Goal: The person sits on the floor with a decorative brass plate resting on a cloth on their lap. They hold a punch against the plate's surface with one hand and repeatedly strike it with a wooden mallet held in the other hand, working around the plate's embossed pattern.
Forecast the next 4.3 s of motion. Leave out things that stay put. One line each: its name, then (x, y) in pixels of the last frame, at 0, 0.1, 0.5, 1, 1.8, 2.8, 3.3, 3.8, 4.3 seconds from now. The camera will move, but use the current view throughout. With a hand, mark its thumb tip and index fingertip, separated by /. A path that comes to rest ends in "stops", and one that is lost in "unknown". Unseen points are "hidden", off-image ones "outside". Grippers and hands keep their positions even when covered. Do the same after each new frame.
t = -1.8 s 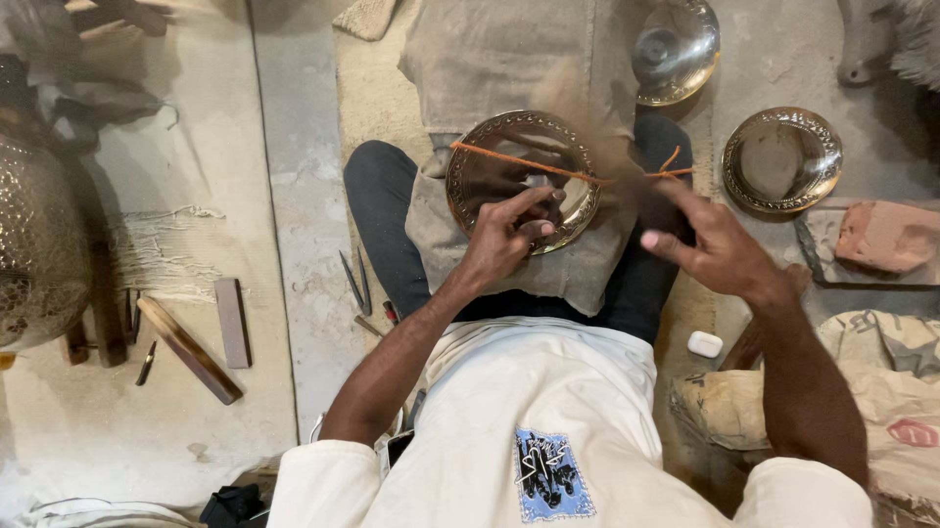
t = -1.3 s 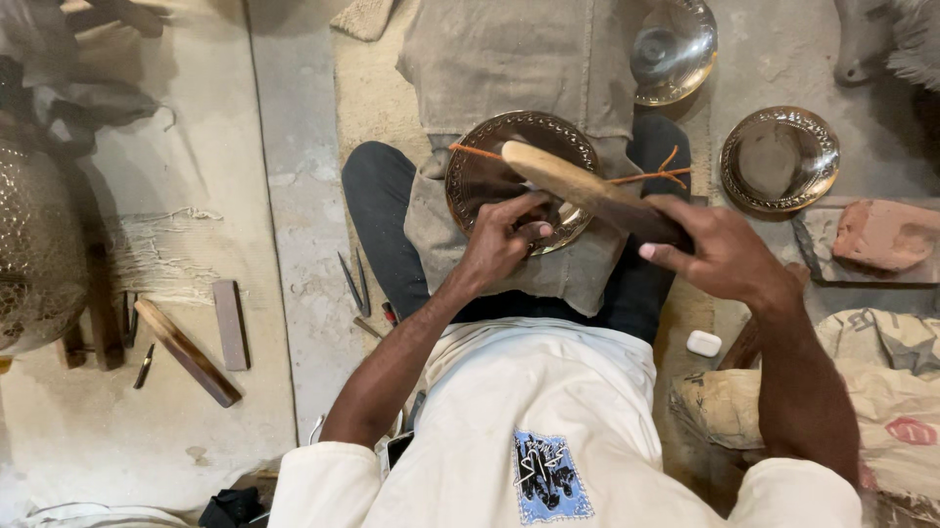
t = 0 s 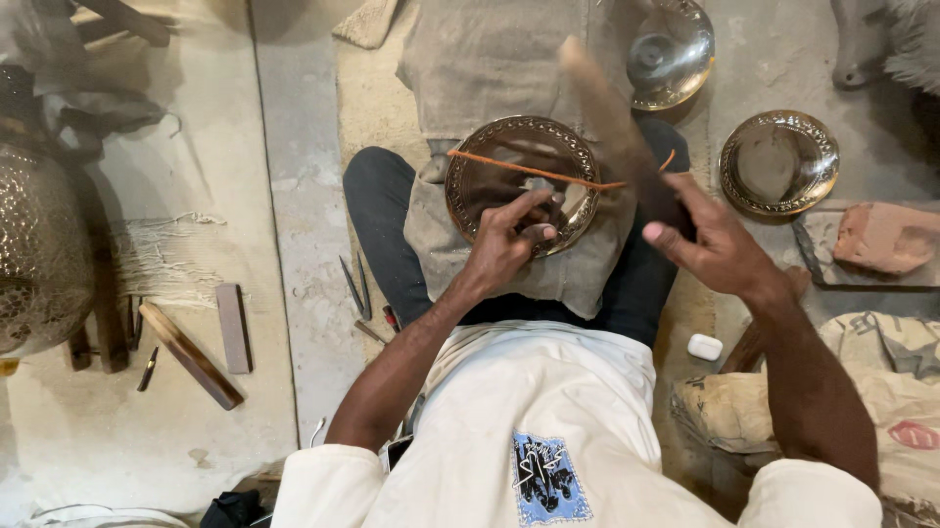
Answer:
long wooden mallet stick: (627, 142) (605, 188) (600, 192) (600, 195) (620, 177) (624, 201) (616, 181) (621, 156) (623, 147)
right hand: (651, 229)/(658, 175) (643, 249)/(649, 206) (648, 254)/(647, 209) (644, 255)/(645, 209) (654, 249)/(667, 194) (679, 234)/(669, 189) (685, 198)/(671, 162) (657, 201)/(656, 159) (653, 218)/(648, 167)

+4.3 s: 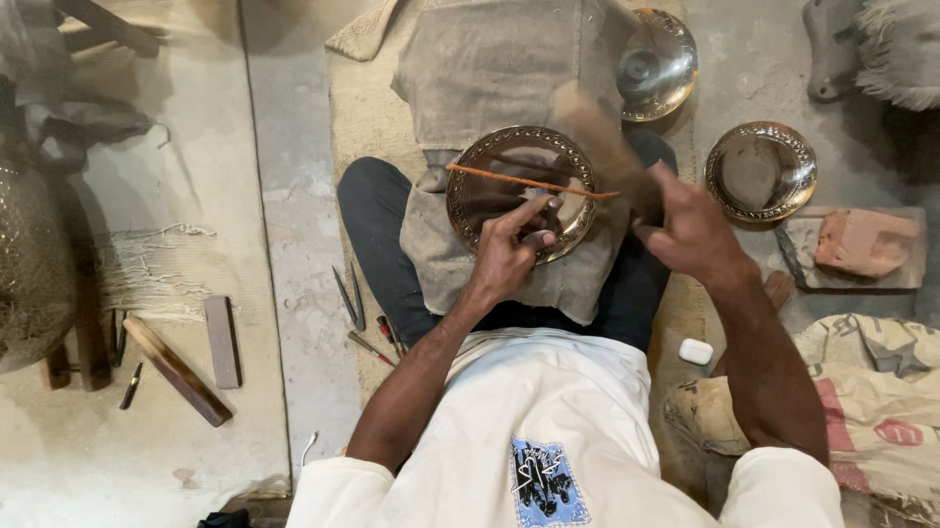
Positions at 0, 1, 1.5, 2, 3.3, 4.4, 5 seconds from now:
long wooden mallet stick: (614, 157) (581, 85) (610, 135) (669, 175) (623, 170) (619, 180) (712, 220)
small metal punch: (549, 208) (508, 195) (543, 215) (553, 222) (546, 216) (549, 216) (444, 184)
left hand: (551, 237)/(550, 194) (523, 225)/(512, 179) (540, 249)/(547, 202) (544, 249)/(560, 210) (542, 246)/(546, 207) (544, 247)/(551, 204) (470, 215)/(452, 170)
right hand: (644, 225)/(639, 176) (581, 150)/(600, 105) (600, 201)/(630, 171) (631, 245)/(652, 213) (619, 228)/(638, 195) (621, 238)/(637, 209) (634, 242)/(654, 240)

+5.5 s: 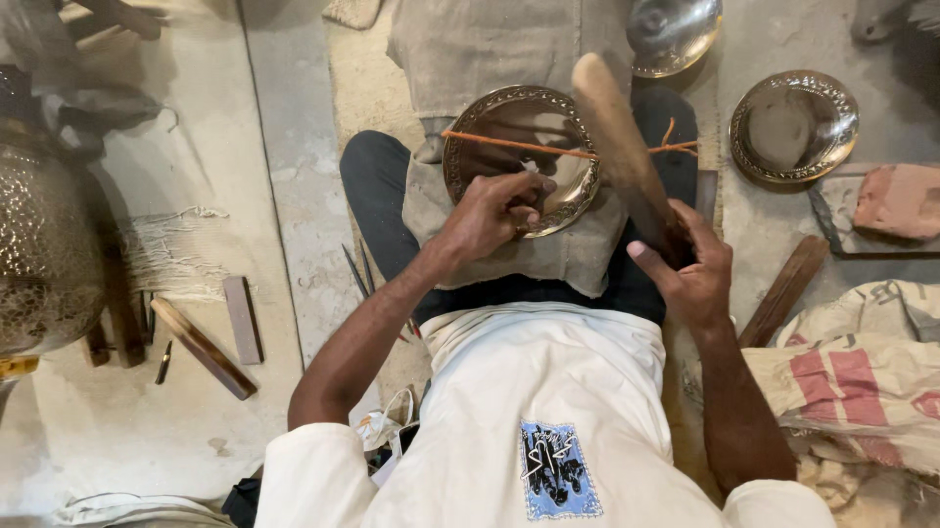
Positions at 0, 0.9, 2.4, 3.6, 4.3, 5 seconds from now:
long wooden mallet stick: (633, 167) (616, 176) (625, 204) (606, 228) (617, 223) (606, 223)
right hand: (632, 244)/(660, 202) (613, 257)/(631, 236) (611, 268)/(617, 241) (587, 294)/(598, 269) (598, 283)/(602, 259) (595, 283)/(598, 272)

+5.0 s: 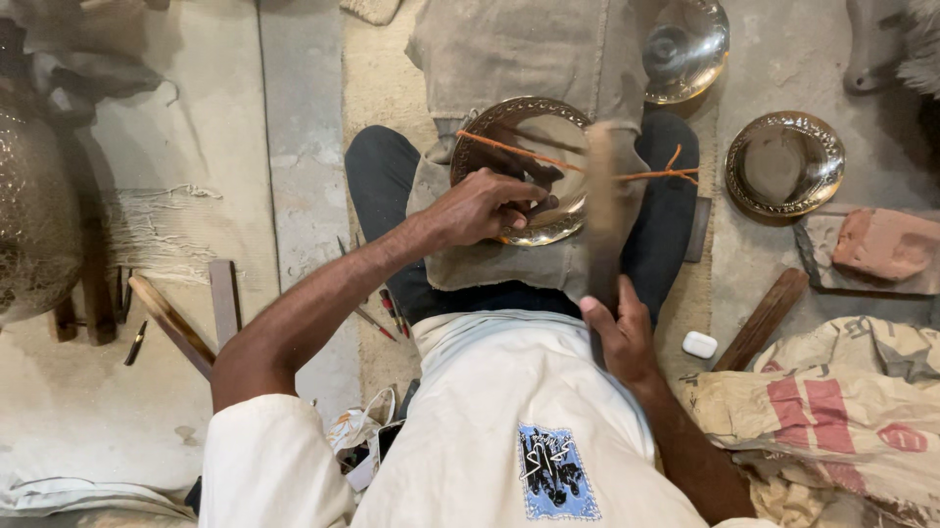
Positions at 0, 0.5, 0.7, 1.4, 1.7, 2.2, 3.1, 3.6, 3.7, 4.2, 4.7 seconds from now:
long wooden mallet stick: (602, 239) (575, 249) (582, 245) (588, 248) (593, 225) (629, 109) (679, 122) (670, 131) (667, 131) (660, 135) (658, 139)
small metal punch: (545, 202) (536, 204) (541, 204) (539, 208) (541, 207) (554, 191) (572, 194) (572, 197) stops
left hand: (523, 225)/(549, 194) (517, 220)/(543, 197) (517, 224)/(542, 197) (513, 224)/(542, 199) (518, 222)/(548, 200) (540, 220)/(561, 181) (563, 220)/(572, 183) (561, 224)/(570, 187) stops
right hand: (588, 297)/(591, 286) (566, 311)/(573, 303) (572, 307)/(581, 301) (575, 305)/(581, 289) (580, 289)/(599, 271) (604, 189)/(641, 165) (616, 202)/(647, 187) (616, 206)/(638, 188) (614, 208)/(635, 190) (615, 210)/(633, 197) (614, 210)/(632, 198)

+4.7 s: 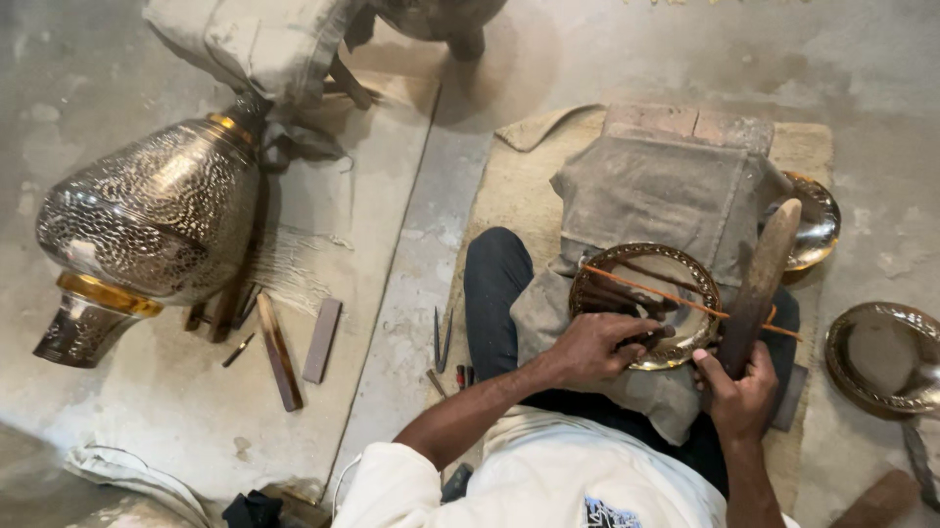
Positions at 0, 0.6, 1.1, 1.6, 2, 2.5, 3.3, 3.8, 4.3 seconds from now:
long wooden mallet stick: (755, 298) (757, 296) (756, 283) (813, 315) (772, 323) (767, 308) (747, 300) (714, 305) (714, 287)
small metal punch: (658, 333) (658, 332) (655, 329) (663, 325) (660, 325) (661, 321) (630, 307) (639, 317) (638, 317)
left hand: (643, 354)/(658, 323) (642, 353)/(657, 323) (648, 351)/(658, 318) (653, 353)/(661, 319) (650, 350)/(662, 317) (647, 345)/(660, 311) (622, 335)/(634, 295) (627, 343)/(645, 306) (628, 344)/(639, 312)
right hand: (699, 352)/(719, 345) (699, 351)/(719, 343) (699, 345)/(742, 336) (713, 354)/(743, 354) (687, 351)/(703, 356) (686, 347)/(703, 349) (709, 366)/(744, 354) (703, 368)/(732, 329) (714, 366)/(733, 317)

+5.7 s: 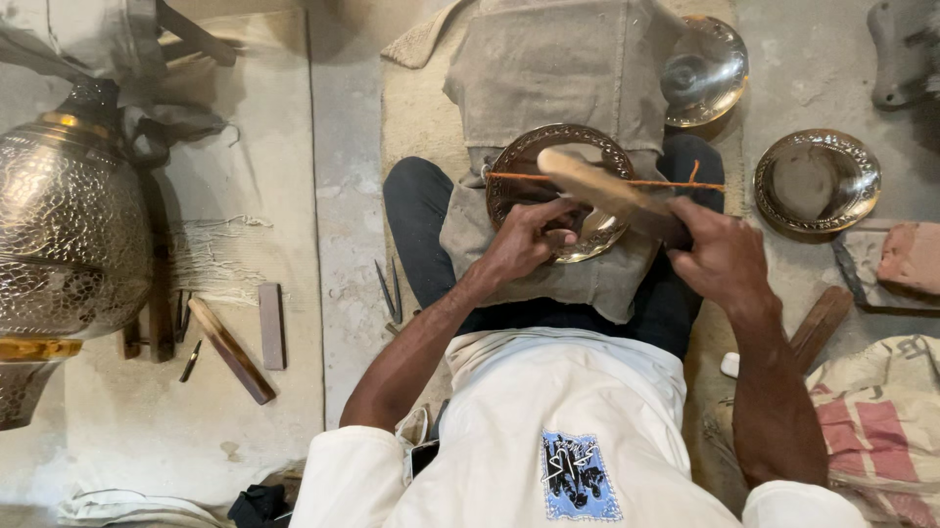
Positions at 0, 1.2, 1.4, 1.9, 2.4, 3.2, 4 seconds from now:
long wooden mallet stick: (617, 198) (646, 193) (663, 179) (626, 206) (637, 201) (610, 168) (641, 197)
small metal punch: (576, 214) (592, 204) (587, 203) (584, 209) (592, 208) (592, 215) (575, 215)
right hand: (660, 247)/(661, 204) (659, 247)/(676, 204) (654, 250)/(672, 206) (649, 254)/(676, 207) (639, 255)/(661, 213) (616, 221)/(636, 184) (652, 260)/(669, 218)

